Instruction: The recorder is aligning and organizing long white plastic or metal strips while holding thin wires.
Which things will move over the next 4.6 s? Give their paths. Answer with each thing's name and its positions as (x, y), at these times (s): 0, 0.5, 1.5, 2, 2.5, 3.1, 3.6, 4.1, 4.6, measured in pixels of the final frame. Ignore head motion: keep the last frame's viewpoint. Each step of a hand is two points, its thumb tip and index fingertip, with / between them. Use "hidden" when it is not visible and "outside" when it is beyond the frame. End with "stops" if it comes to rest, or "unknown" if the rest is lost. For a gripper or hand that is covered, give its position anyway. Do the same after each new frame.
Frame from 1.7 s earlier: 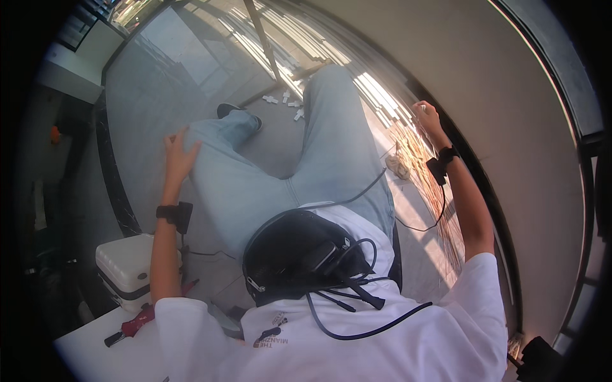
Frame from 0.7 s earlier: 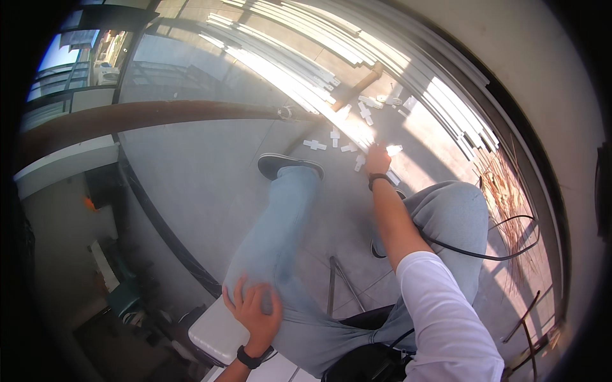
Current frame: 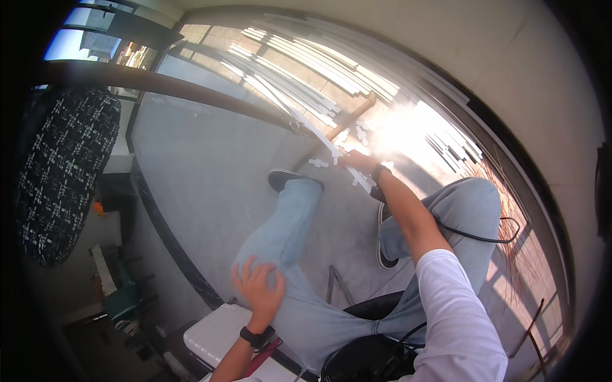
long white track strip: (292, 113) (290, 124) (320, 135) (316, 132) (313, 126) (310, 145) (355, 167) (406, 244) (500, 309)
long white track strip: (292, 88) (292, 88) (292, 88) (292, 88) (297, 70) (208, 233) (348, 244) outside outside
left hand: (276, 270)/(274, 266) (289, 260)/(285, 255) (362, 177)/(359, 173) (363, 186)/(362, 182) (366, 188)/(365, 183) (331, 151)/(356, 151) (383, 179)/(381, 166) (428, 249)/(432, 242) (471, 369)/(469, 354)
right hand: (341, 162)/(347, 166) (337, 169)/(343, 171) (358, 148)/(363, 150) (336, 126)/(336, 124) (327, 117)/(333, 111) (393, 204)/(410, 199) (415, 135)/(409, 146) (417, 237)/(395, 219) (502, 343)/(509, 308)

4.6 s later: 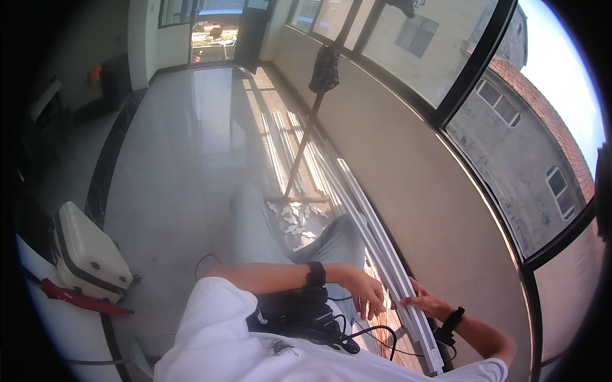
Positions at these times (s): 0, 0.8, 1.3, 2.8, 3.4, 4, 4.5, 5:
long white track strip: (394, 272) (304, 243) (297, 256) (312, 282) (308, 269) stops
long white track strip: (400, 267) (308, 240) (302, 248) (302, 258) (298, 250) stops
thin copper wires: hidden hidden hidden (428, 310) (424, 289) (429, 286) (432, 283) (444, 295)
small white plastic connector: hidden hidden (451, 330) (463, 339) (430, 310) (431, 299) (429, 292) (458, 304)
left hand: (386, 301)/(377, 305) (312, 254)/(322, 244) (270, 240)/(271, 226) (219, 242)/(221, 227) stops
right hand: (403, 301)/(399, 286) (396, 317)/(399, 305) (415, 324)/(417, 313) (457, 336)/(460, 338) (433, 299)/(428, 300) (433, 287)/(431, 287) (435, 278)/(431, 280) (463, 291)/(460, 293)

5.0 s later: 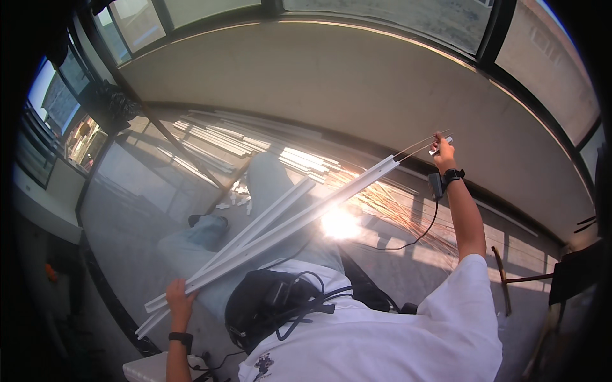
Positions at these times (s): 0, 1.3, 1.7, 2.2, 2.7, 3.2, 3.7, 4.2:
long white track strip: (275, 234) (275, 233) (294, 243) (316, 260) (333, 294) (256, 245) (242, 243) (256, 244)
long white track strip: (234, 242) (234, 241) (233, 244) (222, 245) (214, 241) (187, 246) (177, 258) (196, 241)
thin copper wires: (421, 146) (424, 140) (469, 142) (517, 160) (543, 187) (515, 167) (397, 215) hidden
small white plastic connector: (442, 145) (444, 140) (500, 135) (564, 156) hidden hidden hidden (372, 166)
left hand: (196, 289)/(185, 283) (197, 289)/(185, 282) (195, 292)/(185, 281) (188, 296)/(180, 284) (181, 316)/(174, 301) (173, 328)/(163, 315) (187, 330)/(177, 321) (189, 313)/(179, 304)
right hand: (436, 130)/(435, 133) (437, 124)/(437, 127) (496, 120)/(495, 122) (560, 138)/(559, 140) (589, 152)/(588, 153) (550, 175)/(550, 177) (443, 224)/(442, 224) (369, 148)/(359, 157)

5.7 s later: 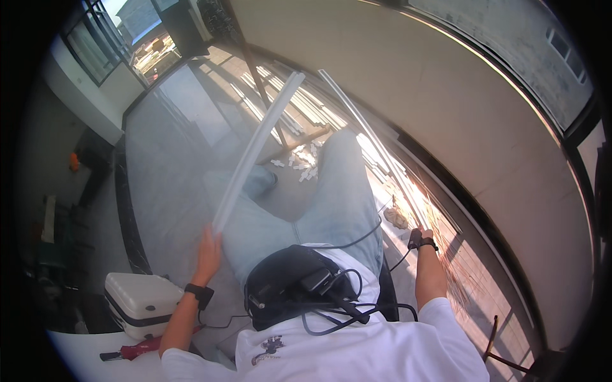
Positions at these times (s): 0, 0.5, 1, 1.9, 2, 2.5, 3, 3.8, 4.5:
long white track strip: (378, 145) (355, 181) (354, 155) (314, 124) (311, 124) (312, 131) (312, 131) (312, 131) hidden
long white track strip: (247, 162) (243, 191) (281, 183) (303, 204) (299, 201) (309, 213) (294, 223) (286, 220) (288, 221)
small white plastic connector: hidden hidden hidden hidden hidden hidden (347, 113) (344, 144) hidden
long white track strip: hidden hidden hidden hidden hidden (310, 105) (317, 98) (319, 122) (330, 106)
left hand: (204, 241)/(197, 233) (220, 219)/(212, 211) (227, 220)/(217, 207) (200, 204)/(190, 205) (201, 206)/(193, 201) (189, 221)/(180, 223) (188, 215)/(180, 218) (193, 212)/(184, 216) (198, 212)/(189, 215)
right hand: (396, 226)/(394, 228) (375, 225)/(378, 227) (377, 211)/(376, 210) (304, 115)/(308, 111) (303, 116)/(306, 112) (333, 118)/(333, 122) (341, 109)/(344, 109) (337, 142)/(344, 142) (344, 121)/(348, 117)

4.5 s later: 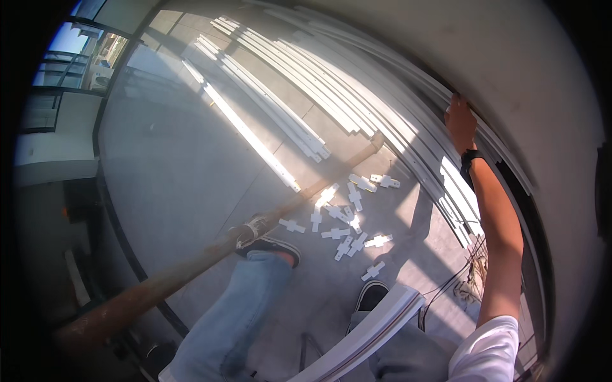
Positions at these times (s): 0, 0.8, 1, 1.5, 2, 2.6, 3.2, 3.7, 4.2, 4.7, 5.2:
long white track strip: (346, 353) (331, 357) (329, 358) (324, 358) (330, 353) (318, 375) outside outside outside outside outside
small white plastic connector: hidden hidden hidden hidden (432, 137) (507, 244) hidden hidden outside outside hidden
long white track strip: hidden hidden hidden hidden (418, 125) (495, 238) hidden outside outside outside outside
long white track strip: hidden hidden hidden hidden (421, 123) (488, 210) hidden outside outside outside outside
right hand: (442, 110)/(450, 103) (425, 139)/(430, 135) (425, 137)/(431, 132) (424, 141)/(427, 131) (429, 144)/(434, 129) (494, 262)/(501, 231) unknown

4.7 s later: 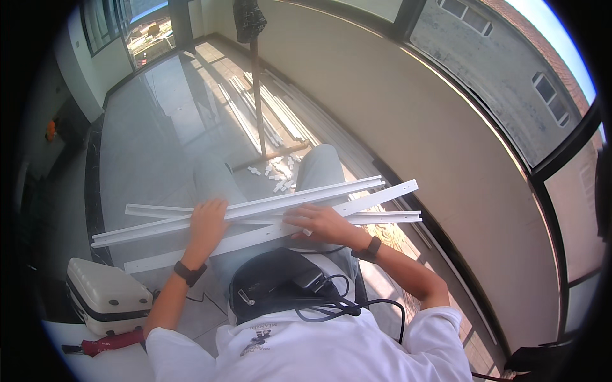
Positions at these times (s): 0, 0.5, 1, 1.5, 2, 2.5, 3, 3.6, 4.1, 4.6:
long white track strip: (244, 209) (287, 188) (287, 192) (282, 208) (284, 204) (277, 207) (265, 226) (273, 220) (254, 232) (252, 232)
small white plastic connector: (306, 231) (441, 185) (464, 185) (452, 188) (446, 190) (434, 187) (437, 185) (453, 191) (444, 206) (442, 206)
long white track strip: (277, 231) (308, 229) stops
long white track strip: (273, 218) (237, 208) stops
left hand: (228, 218)/(225, 204) (221, 217)/(217, 209) (199, 221)/(195, 216) (191, 228)/(185, 222) (196, 226)/(189, 222) (191, 230)/(186, 226) (211, 235)/(206, 226) (145, 223)/(141, 224) (144, 234)/(150, 242) (146, 240)/(148, 250)
right hand: (300, 230)/(290, 215) (459, 173)/(453, 167) (487, 175)/(482, 175) (484, 169)/(471, 160) (473, 174)/(465, 175) (461, 177)/(452, 176) (449, 174)/(440, 163) (447, 181)/(444, 192) (441, 195)/(434, 204) (439, 195)/(433, 204)

